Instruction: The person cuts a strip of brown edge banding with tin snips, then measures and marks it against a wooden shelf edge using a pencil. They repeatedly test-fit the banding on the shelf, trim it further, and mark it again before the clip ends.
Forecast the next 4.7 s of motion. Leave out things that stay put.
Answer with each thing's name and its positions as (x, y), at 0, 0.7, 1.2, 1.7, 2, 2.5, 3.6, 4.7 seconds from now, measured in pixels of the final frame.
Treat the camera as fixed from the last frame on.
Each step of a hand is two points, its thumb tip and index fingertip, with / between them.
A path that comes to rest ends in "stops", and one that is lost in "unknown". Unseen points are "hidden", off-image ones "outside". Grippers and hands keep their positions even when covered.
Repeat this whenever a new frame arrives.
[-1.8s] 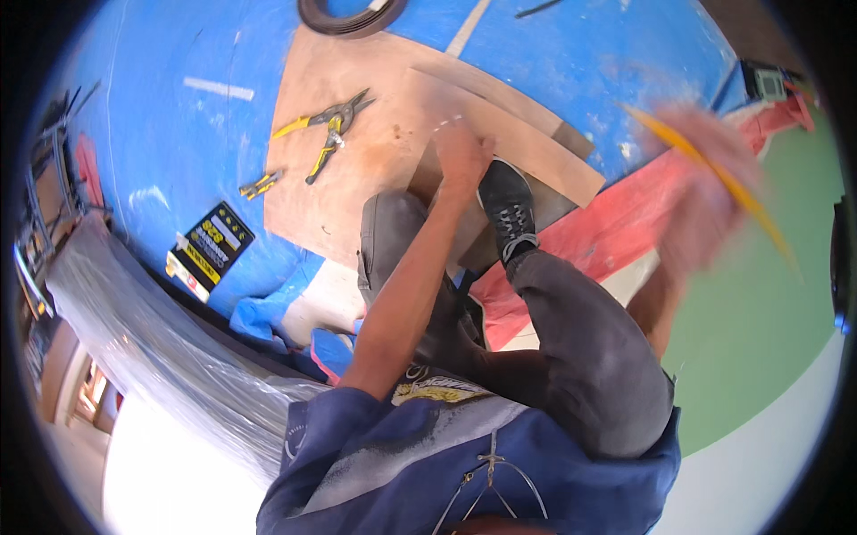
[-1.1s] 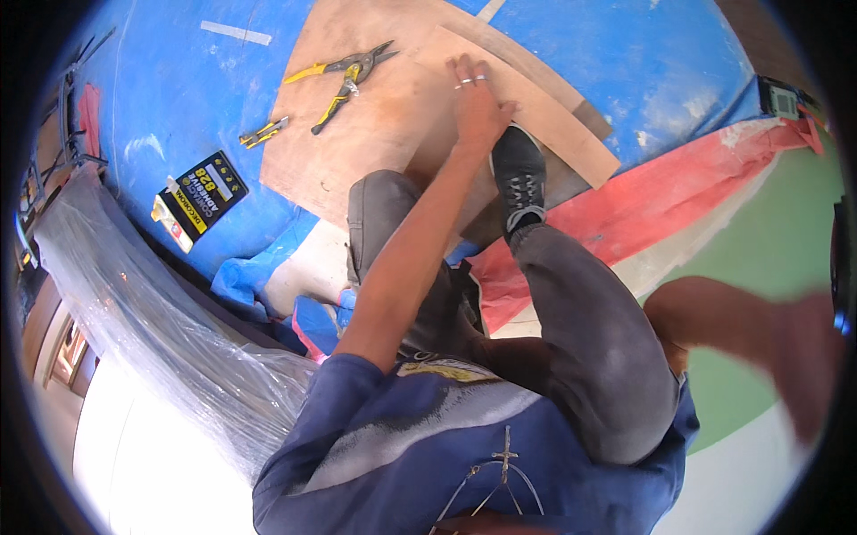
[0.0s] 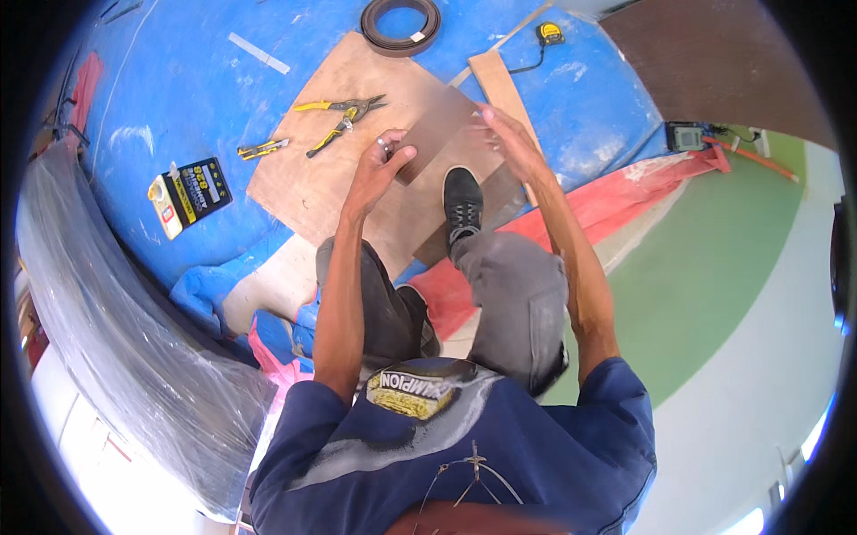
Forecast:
yellow-handled tin snips: (348, 112) (348, 112) (348, 112) (348, 112) (351, 113) (385, 91) (381, 144) (369, 138)
brown edge banding strip: (434, 131) (361, 216) (275, 215) (278, 218) (315, 202) (330, 162) (364, 71) (376, 80)
left hand: (414, 150)/(413, 139) (266, 305)/(214, 256) (190, 234)/(204, 230) (227, 209)/(231, 204) (271, 181)/(270, 183) (306, 136)/(299, 138) (353, 60)/(363, 55) (365, 66)/(376, 62)
right hand: (482, 122)/(482, 106) (332, 270)/(339, 201) (350, 208)/(361, 190) (326, 181)/(345, 174) (340, 147)/(364, 148) (410, 117)/(430, 89) (395, 206)/(403, 173) (381, 195)/(391, 166)

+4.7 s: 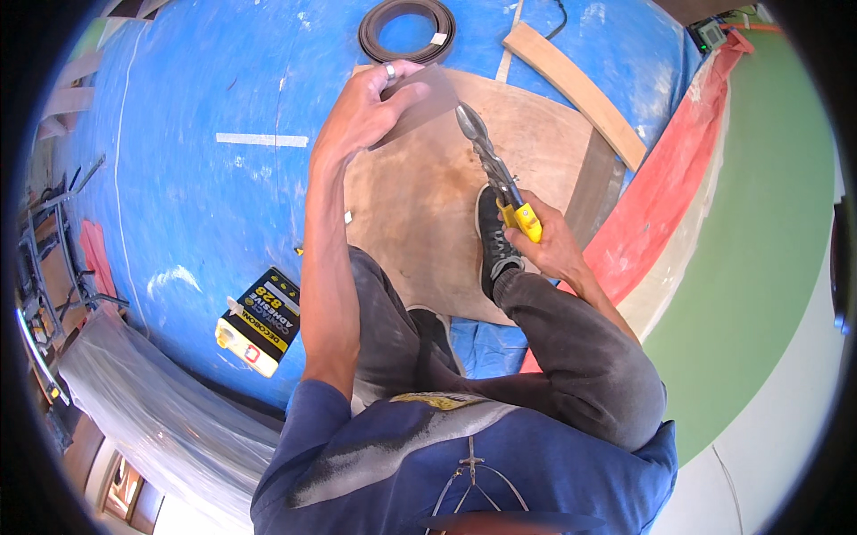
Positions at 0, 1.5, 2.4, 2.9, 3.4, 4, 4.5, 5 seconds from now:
yellow-handled tin snips: (501, 177) (474, 171) (473, 171) (473, 172) (473, 172) (474, 172) (477, 171) (481, 170)

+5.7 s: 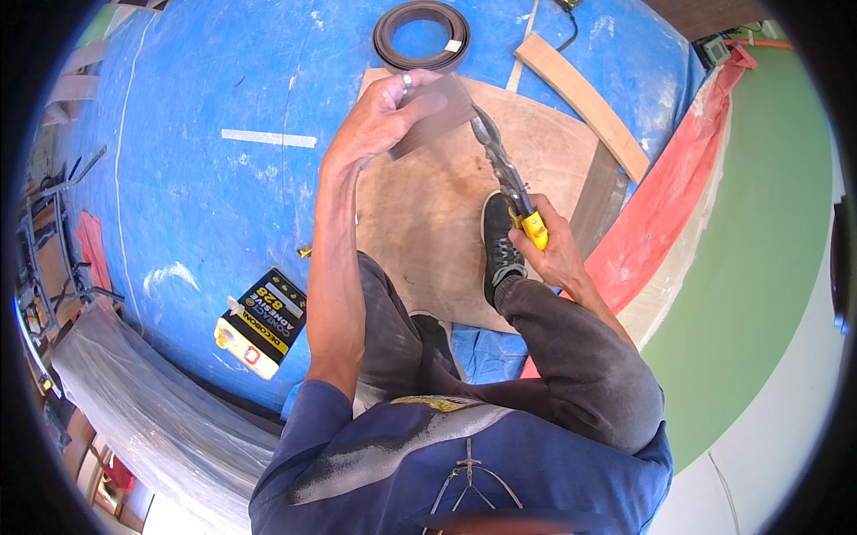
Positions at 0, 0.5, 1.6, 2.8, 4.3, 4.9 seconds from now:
brown edge banding strip: (437, 116) (439, 118) (446, 120) (457, 121) (461, 127) (462, 130)
left hand: (448, 100)/(449, 91) (449, 104)/(450, 92) (454, 106)/(456, 95) (470, 108)/(469, 94) (477, 116)/(473, 101) (478, 119)/(476, 105)

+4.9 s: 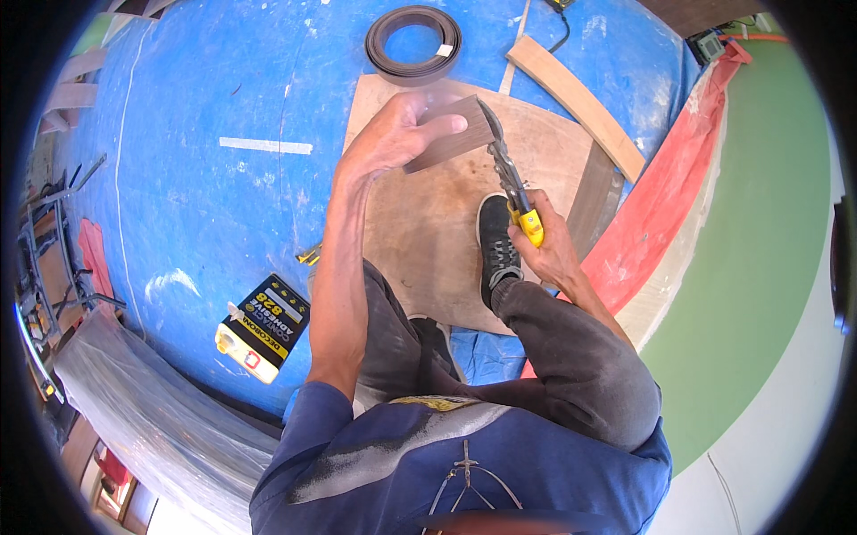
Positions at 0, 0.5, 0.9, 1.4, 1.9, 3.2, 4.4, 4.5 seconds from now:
yellow-handled tin snips: (508, 171) (510, 171) (506, 168) (502, 172) (510, 164) (501, 228) stops
brown edge banding strip: (453, 135) (456, 135) (452, 135) (447, 138) (437, 126) (462, 136) (417, 139) (413, 160)
left hand: (467, 124)/(466, 109) (469, 124)/(468, 112) (466, 122)/(467, 108) (454, 127)/(456, 112) (441, 119)/(448, 106) (455, 122)/(462, 102) (504, 179)/(511, 158) (512, 194)/(519, 171)
right hand: (513, 230)/(517, 203) (513, 229)/(518, 203) (510, 229)/(512, 199) (507, 235)/(505, 203) (510, 224)/(513, 191) (504, 137)/(492, 113) (524, 177)/(536, 172) (532, 189)/(546, 184)

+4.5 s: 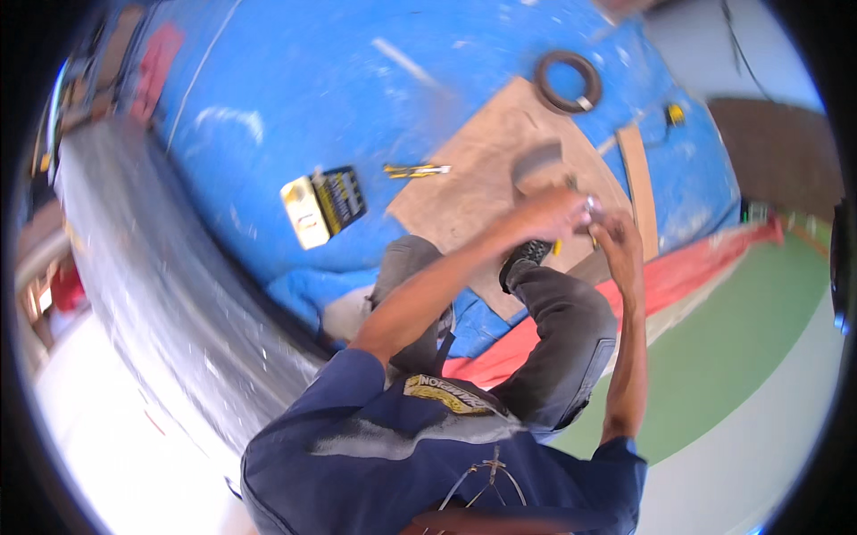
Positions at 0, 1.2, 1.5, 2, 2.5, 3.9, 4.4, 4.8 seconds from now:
brown edge banding strip: (542, 167) outside outside outside outside outside stops
left hand: (583, 221)/(592, 212) outside outside outside outside outside stops
right hand: (595, 225)/(602, 227) outside/(277, 510) outside/(245, 534) outside outside outside stops

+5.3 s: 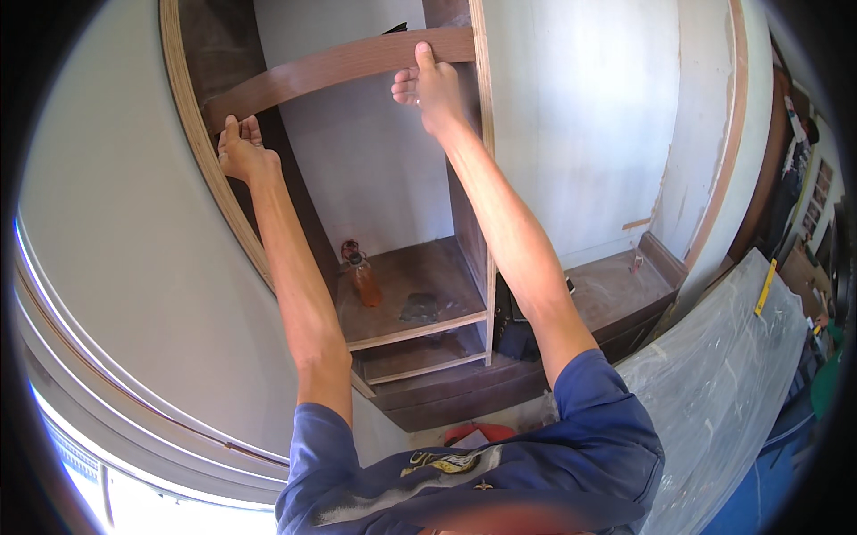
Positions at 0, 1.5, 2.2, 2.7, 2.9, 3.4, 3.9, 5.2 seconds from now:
brown edge banding strip: (337, 64) (335, 62) (333, 63) (326, 62) (324, 63) (330, 62) (332, 63) (546, 337)
left hand: (231, 119)/(233, 125) (235, 113)/(233, 122) (235, 113)/(234, 124) (235, 113)/(235, 121) (238, 113)/(237, 120) (233, 115)/(234, 119) (225, 119)/(228, 121) (536, 313)/(538, 305)
right hand: (425, 45)/(406, 66) (429, 48)/(446, 43) (363, 67)/(401, 41) (315, 76)/(381, 32) (312, 77)/(372, 33) (306, 84)/(333, 52) (367, 82)/(383, 42) (552, 364)/(543, 358)

